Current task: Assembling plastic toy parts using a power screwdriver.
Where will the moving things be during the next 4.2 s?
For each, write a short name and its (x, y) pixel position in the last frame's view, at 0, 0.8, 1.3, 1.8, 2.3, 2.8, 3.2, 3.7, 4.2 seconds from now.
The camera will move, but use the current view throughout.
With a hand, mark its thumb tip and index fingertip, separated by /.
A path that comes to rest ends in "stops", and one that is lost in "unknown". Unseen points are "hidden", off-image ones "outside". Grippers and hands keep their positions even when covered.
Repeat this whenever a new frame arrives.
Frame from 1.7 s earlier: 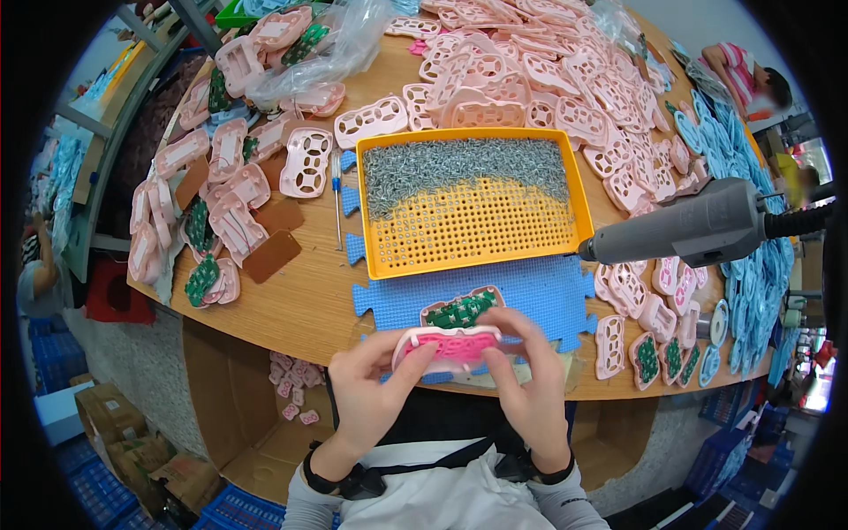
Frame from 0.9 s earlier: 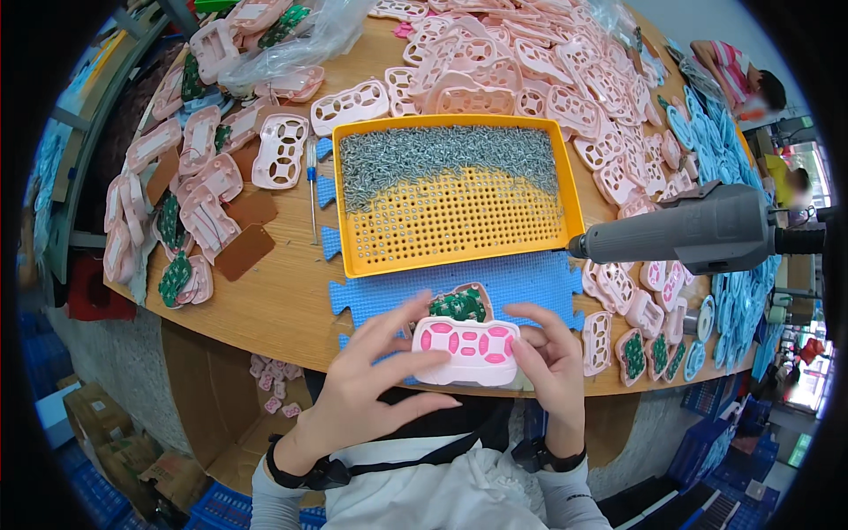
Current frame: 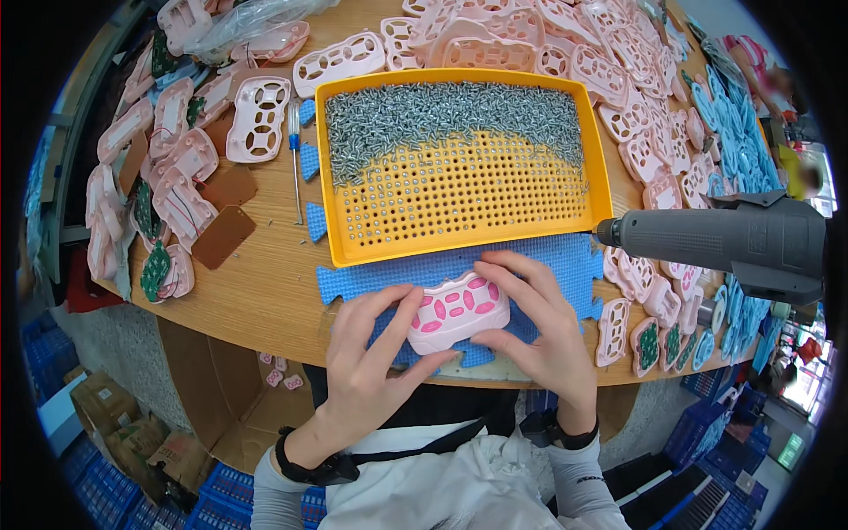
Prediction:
pink controller front shell with buttons: (457, 311) (456, 315) (459, 321) (466, 344) (469, 351) (468, 350) (468, 330) (458, 338) (449, 350)
pink back shell with fitted green board: hidden hidden (459, 296) (468, 359) (471, 366) (471, 366) (469, 343) hidden hidden
left hand: (440, 356)/(418, 294) (438, 358)/(415, 291) (434, 349)/(418, 291) (422, 364)/(428, 330) (438, 378)/(438, 338) (442, 377)/(441, 340) (426, 353)/(442, 311) (443, 381)/(444, 316) (433, 393)/(435, 334)
right hand: (482, 329)/(486, 269) (488, 341)/(483, 271) (493, 330)/(488, 280) (498, 355)/(491, 316) (496, 362)/(492, 326) (493, 361)/(491, 329) (500, 341)/(494, 304) (499, 329)/(488, 280) (492, 339)/(483, 292)

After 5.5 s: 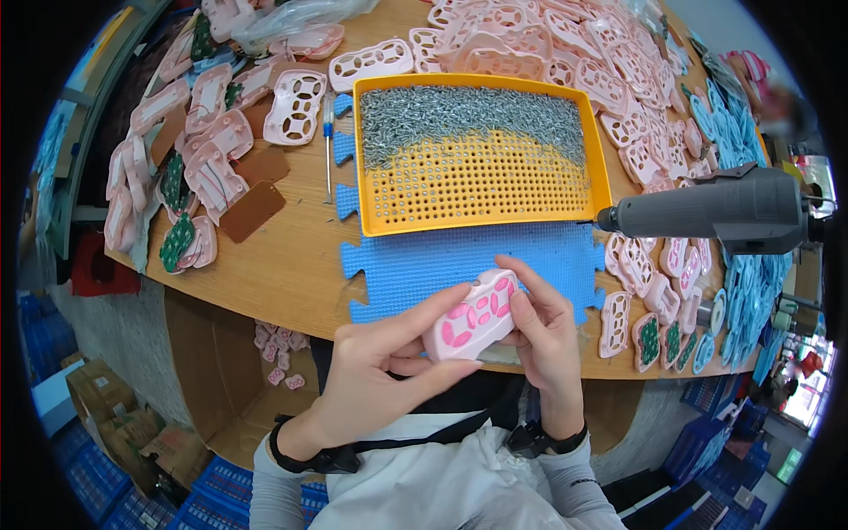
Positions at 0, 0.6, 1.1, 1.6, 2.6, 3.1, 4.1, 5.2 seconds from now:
pink controller front shell with buttons: (472, 317) (474, 292) (467, 296) (469, 288) (495, 325) (482, 315) (476, 301) (481, 283)
pink back shell with fitted green board: hidden hidden hidden hidden (493, 312) (481, 306) (476, 296) (481, 280)
left hand: (461, 357)/(457, 288) (447, 304)/(449, 255) (437, 310)/(438, 253) (438, 297)/(444, 262) (460, 358)/(473, 312) (450, 335)/(460, 290) (440, 337)/(464, 314) (500, 326)/(528, 293)
right hand: (512, 296)/(495, 261) (523, 282)/(506, 249) (507, 311)/(495, 255) (513, 285)/(491, 256) (454, 357)/(509, 285) (511, 328)/(523, 263) (563, 317)/(546, 288) (744, 290)/(690, 143)

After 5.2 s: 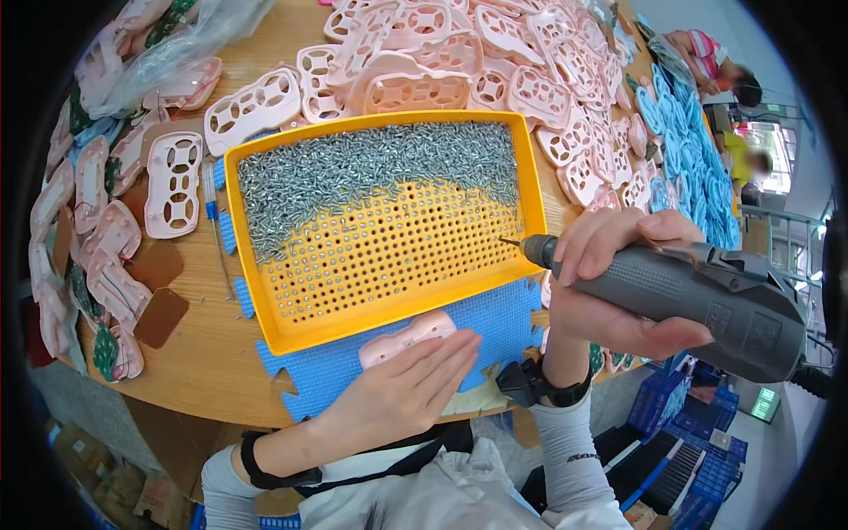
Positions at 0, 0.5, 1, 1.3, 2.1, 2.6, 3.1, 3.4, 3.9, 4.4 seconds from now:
gray power screwdriver: (676, 291) (666, 279) (620, 406) (575, 431) (560, 446) (483, 409) (445, 415) (530, 473) (447, 478) (460, 484)
left hand: (434, 385)/(460, 350) (434, 383)/(460, 352) (434, 389)/(458, 356) (437, 395)/(455, 361) (443, 394)/(461, 364) (441, 392)/(454, 365) (443, 396)/(453, 372) (449, 398)/(469, 356) (447, 374)/(471, 343) (458, 373)/(464, 357)
right hand: (694, 389)/(661, 215) (687, 338)/(620, 193) (675, 524)/(662, 398) (535, 440)/(553, 407) (545, 469)/(536, 439) outside/(448, 375) outside/(471, 393) outside (420, 492)/(436, 458) (419, 487)/(416, 461)

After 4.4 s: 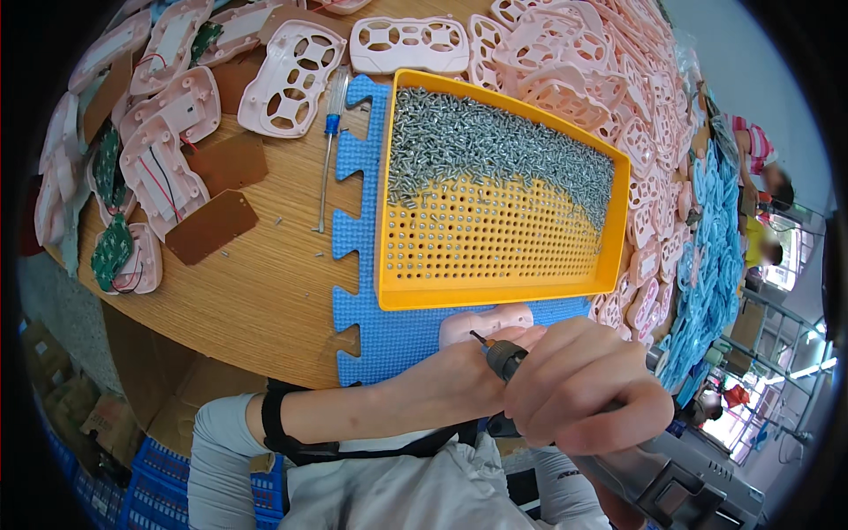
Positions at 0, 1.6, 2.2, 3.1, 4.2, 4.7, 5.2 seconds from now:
pink controller front shell with buttons: (485, 329) (499, 319) (492, 317) (502, 317) (506, 336) stops
pink back shell with fitted green board: (485, 325) (499, 316) (493, 315) (502, 314) (506, 333) stops
gray power screwdriver: (616, 448) (673, 444) (645, 447) (676, 404) (674, 421) (550, 508) (521, 505)
left hand: (523, 366)/(533, 351) (502, 360)/(528, 330) (502, 356)/(527, 328) (486, 365)/(523, 326) (476, 370)/(517, 328) (471, 370)/(522, 322) (473, 370)/(522, 322)
right hand: (567, 458)/(577, 431) outside/(718, 453) (634, 503)/(648, 422) (703, 517)/(728, 389) outside/(738, 426) (543, 526)/(567, 502) outside/(522, 514)

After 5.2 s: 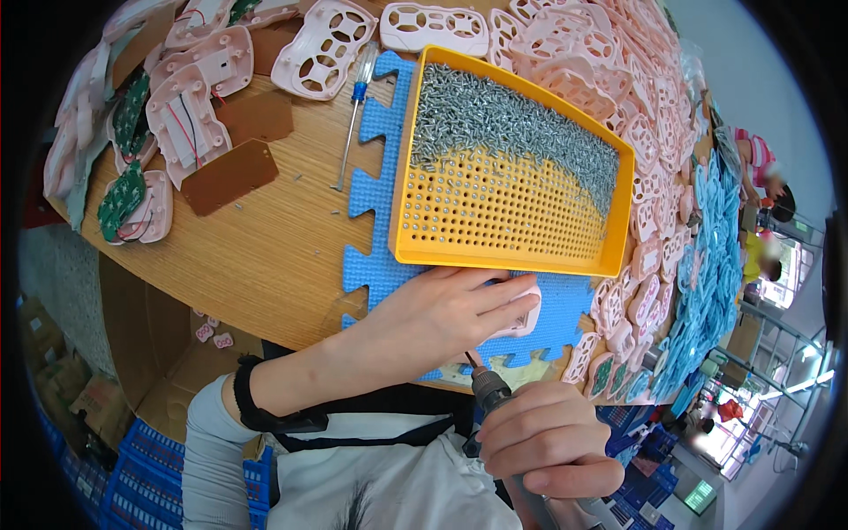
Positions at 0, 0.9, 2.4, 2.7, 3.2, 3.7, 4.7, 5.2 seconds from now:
pink controller front shell with buttons: (513, 314) (511, 329) (496, 398) (494, 401) (452, 406) (250, 359) hidden hidden
pink back shell with fitted green board: (513, 311) (513, 324) (507, 375) (505, 375) (463, 377) hidden hidden hidden
gray power screwdriver: (543, 464) outside (706, 363) (727, 326) stops
pink back shell with loose wires: (647, 256) (647, 256) (647, 256) (647, 256) (647, 256) (647, 256) (667, 198) (630, 228)
left hand: (477, 350)/(528, 300) (477, 365)/(532, 335) (468, 404)/(492, 350) (464, 414)/(487, 353) (416, 409)/(424, 343) (216, 359)/(223, 313) (258, 339)/(251, 322) (344, 420)/(364, 384)
right hand: outside/(539, 483) (589, 509)/(570, 486) (646, 355)/(663, 310) (535, 404)/(553, 354) (498, 410)/(503, 367) (613, 337)/(612, 314) (668, 205)/(670, 209) (680, 282)/(686, 278)

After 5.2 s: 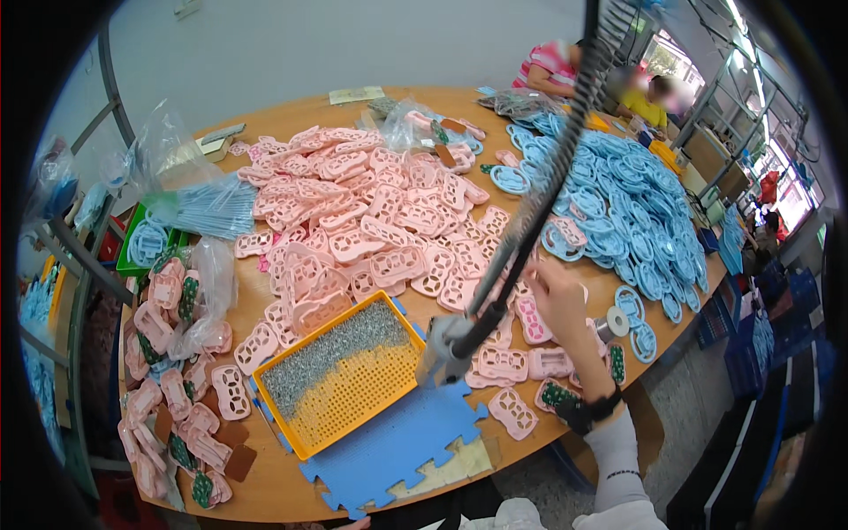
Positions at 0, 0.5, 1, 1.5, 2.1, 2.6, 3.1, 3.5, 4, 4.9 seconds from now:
pink back shell with loose wires: (468, 299) (391, 442) (389, 446) (389, 446) (386, 461) (388, 455) (384, 450) (381, 444) stops
green and brown wired circuit board: hidden hidden (419, 471) (420, 478) (384, 454) (410, 462) (393, 461) (404, 459) (400, 462) (395, 471)
left hand: outside/(364, 521) (351, 502)/(350, 484) (393, 502)/(392, 482) (411, 498)/(404, 476) (382, 468)/(380, 455) (397, 477)/(392, 464) (381, 472)/(374, 465) (385, 472)/(382, 460) stops
right hand: (533, 281)/(533, 274) (388, 473)/(381, 459) (444, 474)/(432, 456) (434, 458)/(430, 448) (414, 464)/(408, 455) (422, 478)/(419, 469) (427, 469)/(410, 458) (431, 458)/(416, 448) stops

